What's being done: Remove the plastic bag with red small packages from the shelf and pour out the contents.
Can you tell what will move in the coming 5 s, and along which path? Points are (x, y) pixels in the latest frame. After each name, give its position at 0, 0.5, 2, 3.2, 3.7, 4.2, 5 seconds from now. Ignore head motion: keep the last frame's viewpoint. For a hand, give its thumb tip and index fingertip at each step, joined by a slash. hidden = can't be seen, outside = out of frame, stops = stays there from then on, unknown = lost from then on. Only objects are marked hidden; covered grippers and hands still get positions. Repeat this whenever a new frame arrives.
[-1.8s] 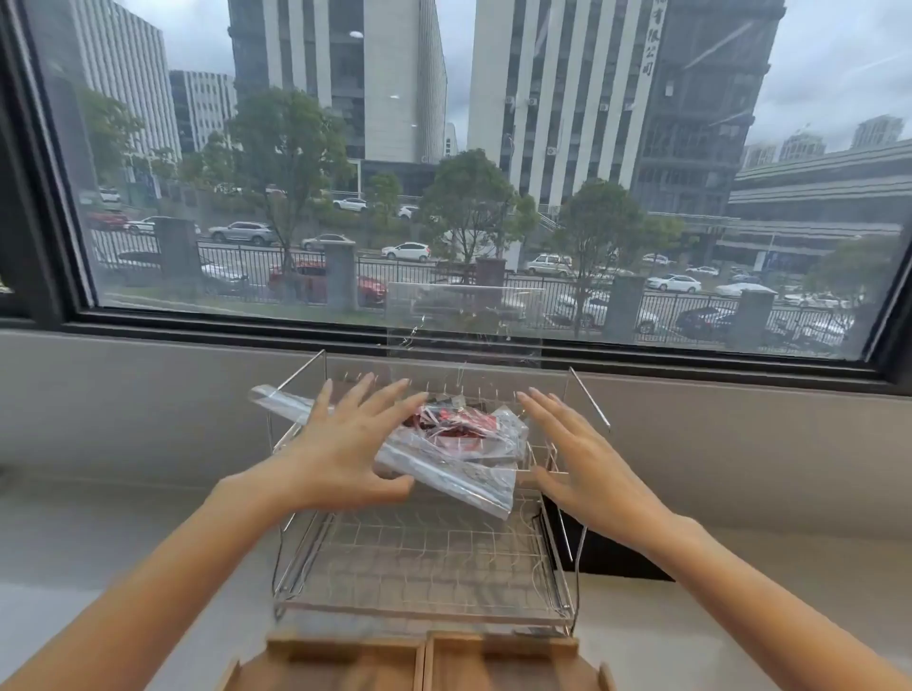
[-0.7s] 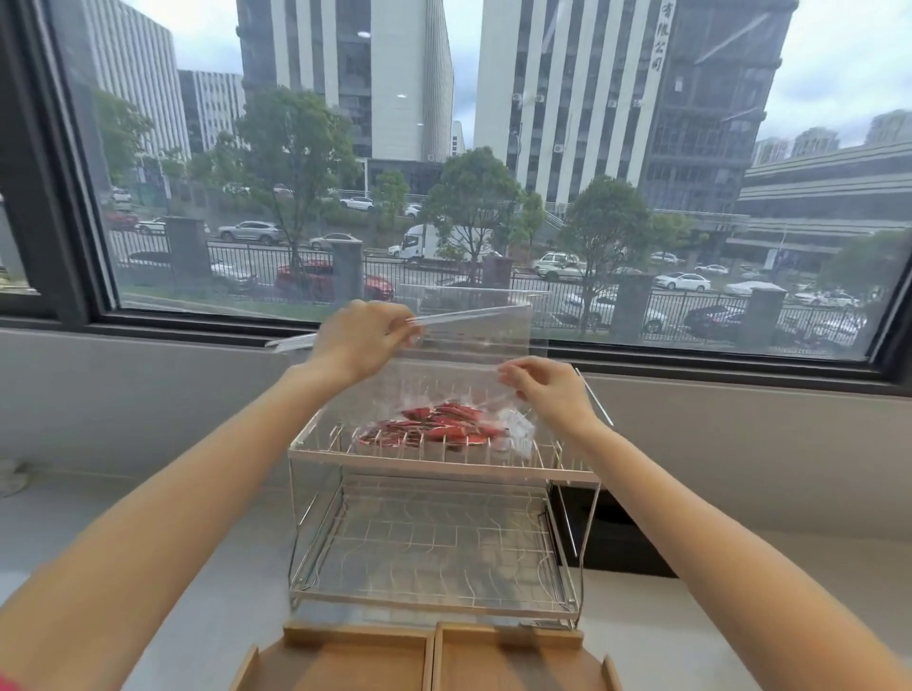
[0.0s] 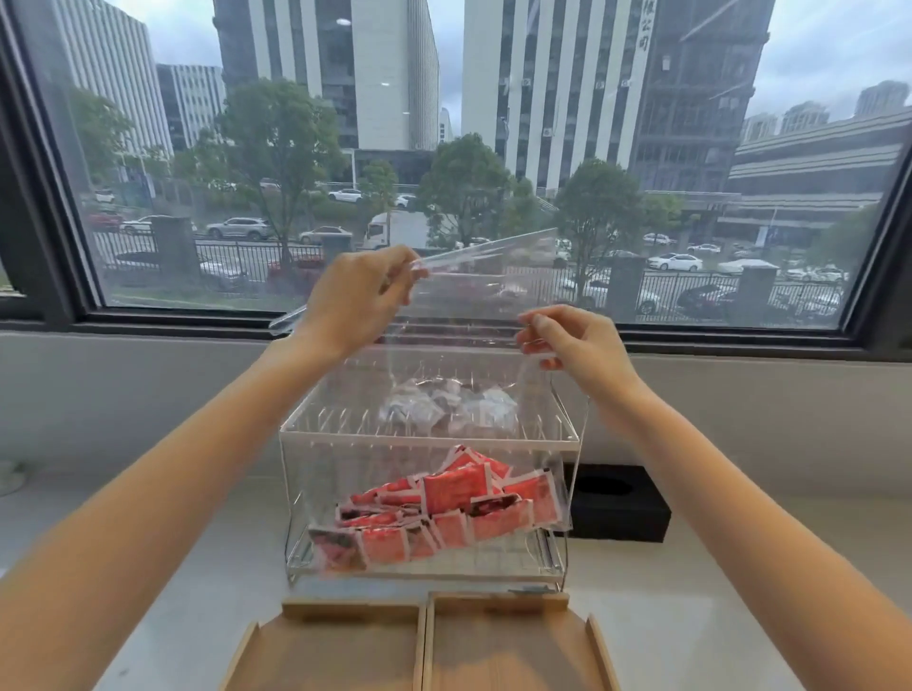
clear plastic bag for red packets: (428, 413) (479, 578) outside outside outside outside outside
bunch of red packets: (439, 510) (487, 646) outside outside outside outside outside
left hand: (420, 261)/(419, 268) (483, 505)/(473, 496) (387, 659)/(388, 658) outside (384, 668)/(388, 670) (390, 663)/(396, 661) (370, 637)/(376, 642)
right hand: (535, 316)/(516, 319) (576, 533)/(560, 536) (410, 621)/(390, 634) outside/(388, 684) (463, 601)/(441, 569) (450, 649)/(428, 677) (503, 670)/outside

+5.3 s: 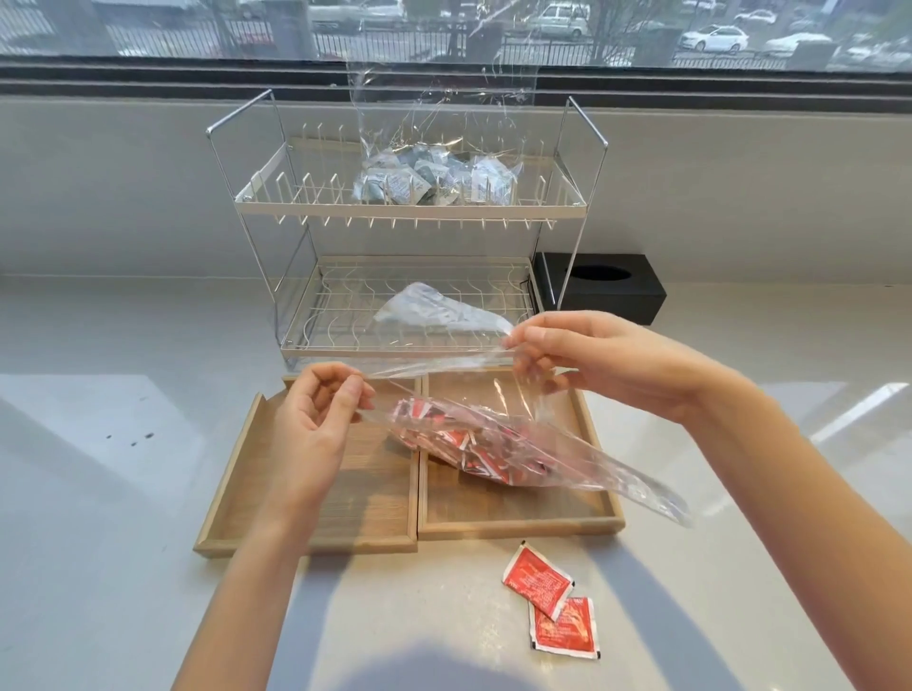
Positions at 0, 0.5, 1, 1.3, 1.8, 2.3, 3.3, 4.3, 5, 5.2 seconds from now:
clear plastic bag for red packets: (477, 406) (484, 402) (486, 407) (485, 373) (489, 336) (499, 328) (491, 347) (506, 442) (501, 433) (501, 422)
bunch of red packets: (473, 442) (479, 442) (480, 441) (478, 441) (478, 432) (475, 428) (473, 442) (508, 498) (503, 470) (498, 446)
left hand: (359, 376)/(364, 377) (359, 376)/(364, 376) (355, 372)/(360, 373) (373, 356)/(375, 362) (373, 294)/(377, 293) (381, 267)/(384, 263) (431, 425)/(414, 415) (443, 545)/(437, 475) (406, 484)/(418, 451) (398, 445)/(411, 416)
right hand: (524, 343)/(498, 362) (544, 357)/(557, 375) (600, 375)/(595, 389) (620, 294)/(616, 317) (652, 213)/(677, 163) (531, 446)/(546, 384) (521, 475)/(523, 435) (584, 486)/(583, 494) (600, 449)/(599, 439) (608, 411)/(605, 410)

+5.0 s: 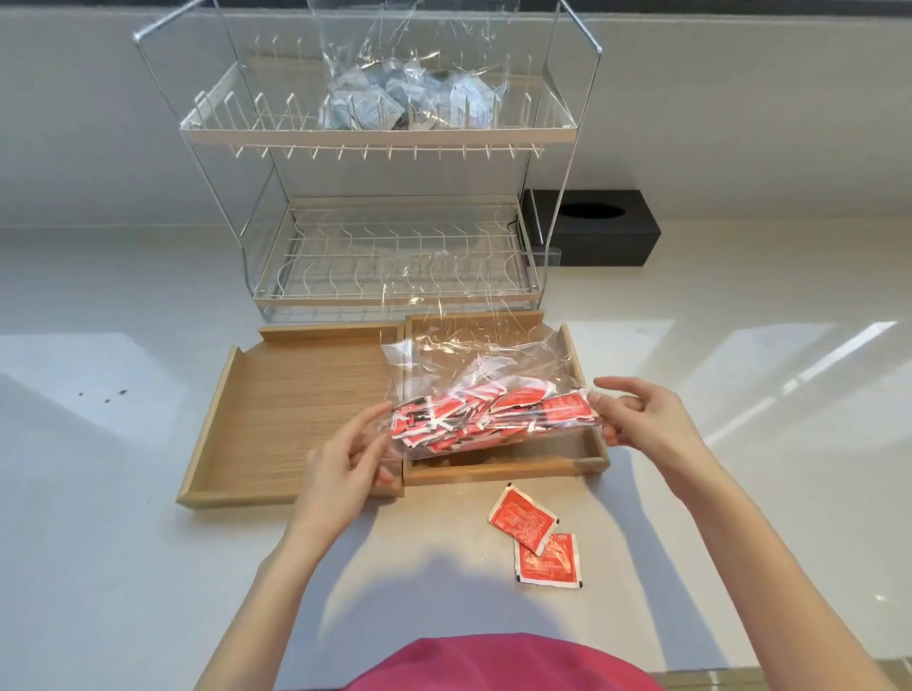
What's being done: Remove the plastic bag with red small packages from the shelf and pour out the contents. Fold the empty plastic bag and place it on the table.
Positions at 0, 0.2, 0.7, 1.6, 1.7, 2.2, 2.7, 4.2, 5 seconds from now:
clear plastic bag for red packets: (484, 378) (483, 366) (479, 323) (457, 93) (449, 21) (449, 325) (458, 378) (452, 384) (539, 369)
bunch of red packets: (489, 416) (483, 393) (477, 369) (481, 393) stops
left hand: (387, 431)/(398, 398) (375, 392)/(389, 362) (344, 273)/(381, 256) outside outside (354, 425)/(360, 395) (357, 441)/(365, 431) (329, 341)/(337, 313) (400, 279)/(404, 272)
right hand: (587, 391)/(586, 382) (595, 352)/(592, 351) (622, 233)/(619, 242) outside outside (553, 393)/(570, 375) (556, 423)/(566, 417) (574, 315)/(567, 289) (703, 264)/(713, 257)

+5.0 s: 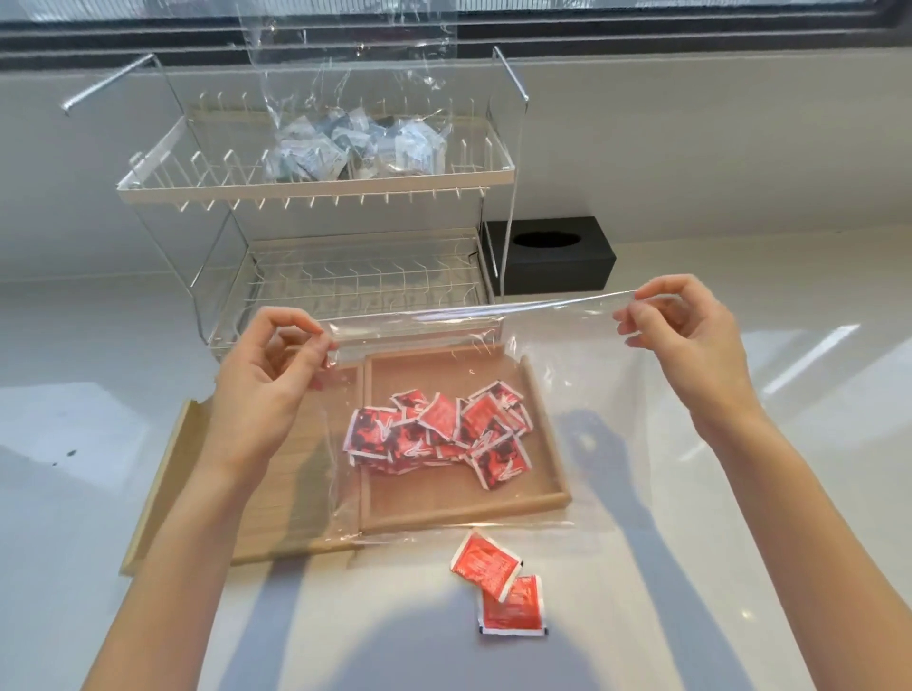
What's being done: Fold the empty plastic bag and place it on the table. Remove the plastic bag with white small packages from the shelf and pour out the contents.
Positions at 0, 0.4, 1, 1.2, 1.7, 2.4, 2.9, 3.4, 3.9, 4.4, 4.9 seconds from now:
clear plastic bag for red packets: (484, 416) (621, 393) (603, 342) (593, 349) (600, 350) (590, 345) stops
clear plastic bag for white packets: (356, 97) (356, 97) (356, 97) (356, 97) (356, 97) (356, 97) (356, 97) (356, 97) (356, 97) (357, 86) outside
bunch of white and grey packets: (358, 150) (358, 150) (358, 150) (358, 150) (358, 150) (358, 150) (358, 150) (358, 150) (358, 150) (364, 159) (338, 87)
left hand: (337, 335)/(335, 332) (504, 325)/(521, 313) (559, 304)/(526, 272) (549, 312)/(520, 278) (594, 329)/(556, 308) (605, 307)/(562, 280) (561, 264)/(518, 205) (365, 177)/(338, 124) (259, 72)/(238, 51) (297, 109)/(266, 96) (240, 16)/(244, 5)
right hand: (639, 302)/(644, 297) (736, 296)/(726, 284) (676, 295)/(665, 273) (657, 302)/(646, 281) (607, 331)/(598, 306) (612, 318)/(609, 283) (586, 270)/(587, 200) (457, 182)/(464, 115) (410, 79)/(440, 56) (424, 122)/(456, 106) (419, 14)/outside

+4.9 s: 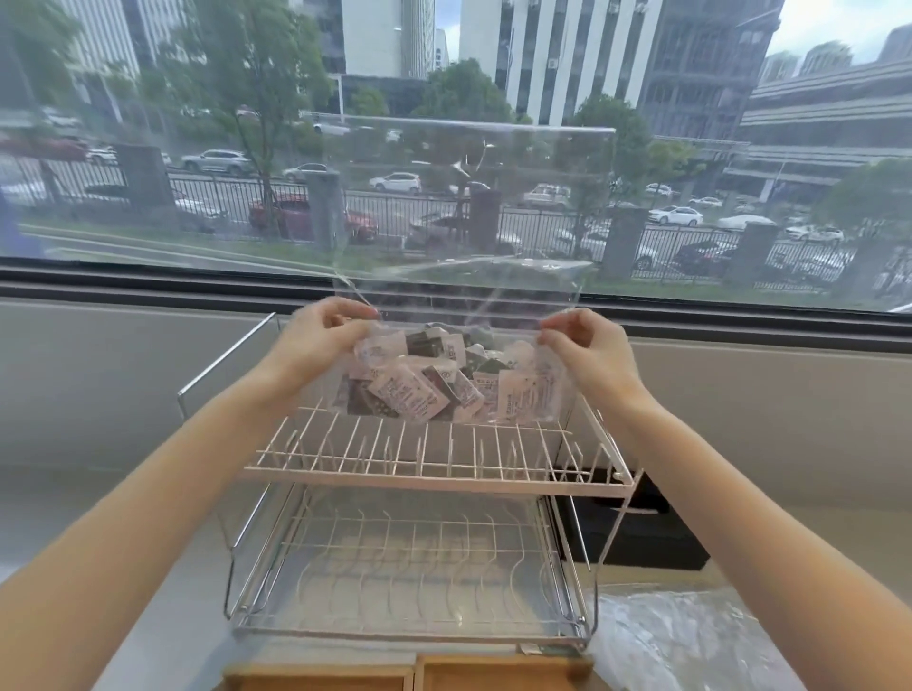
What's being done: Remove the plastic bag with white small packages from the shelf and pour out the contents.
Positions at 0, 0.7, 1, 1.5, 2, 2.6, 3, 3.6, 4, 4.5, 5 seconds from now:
clear plastic bag for white packets: (459, 285) (420, 670) outside outside outside outside outside outside outside outside outside
bunch of white and grey packets: (449, 378) outside outside outside outside outside outside outside outside outside outside
left hand: (374, 320)/(379, 311) outside outside outside outside outside outside outside outside outside outside
right hand: (542, 331)/(538, 323) outside outside (750, 623)/(685, 651) outside outside outside (610, 683)/outside (724, 548)/(693, 540) outside outside

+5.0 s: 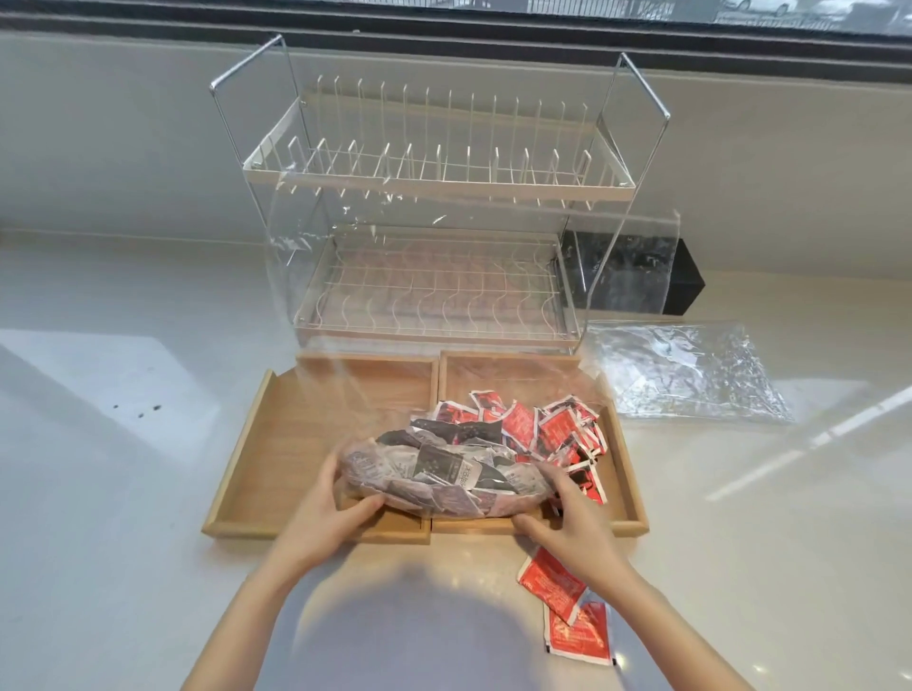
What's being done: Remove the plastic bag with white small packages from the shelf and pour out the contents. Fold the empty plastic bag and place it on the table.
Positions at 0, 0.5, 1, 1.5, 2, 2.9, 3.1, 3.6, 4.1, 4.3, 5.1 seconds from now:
clear plastic bag for white packets: (449, 368) (440, 342) (328, 424) (301, 468) (306, 464) (294, 371) (289, 349) (262, 315) (231, 198) (300, 268) (387, 445)
bunch of white and grey packets: (445, 470) (430, 460) (334, 507) (327, 510) (340, 489) (322, 400) (318, 389) (311, 421) (316, 435) stops
left hand: (388, 505)/(367, 440) (336, 466)/(332, 463) (206, 517)/(206, 489) (200, 530)/(195, 485) (201, 531)/(206, 518) (163, 312)/(184, 323) (150, 279)/(168, 307) (59, 197)/(86, 257) outside/(10, 130) (137, 279)/(125, 256) (276, 528)/(282, 519)
right hand: (518, 513)/(522, 458) (510, 479)/(509, 444) (414, 514)/(415, 488) (401, 498)/(402, 500) (414, 489)/(412, 470) (412, 302)/(407, 305) (419, 270)/(413, 281) (421, 167)/(403, 196) (455, 56)/(435, 77) (482, 254)/(476, 227) (499, 494)/(510, 463)

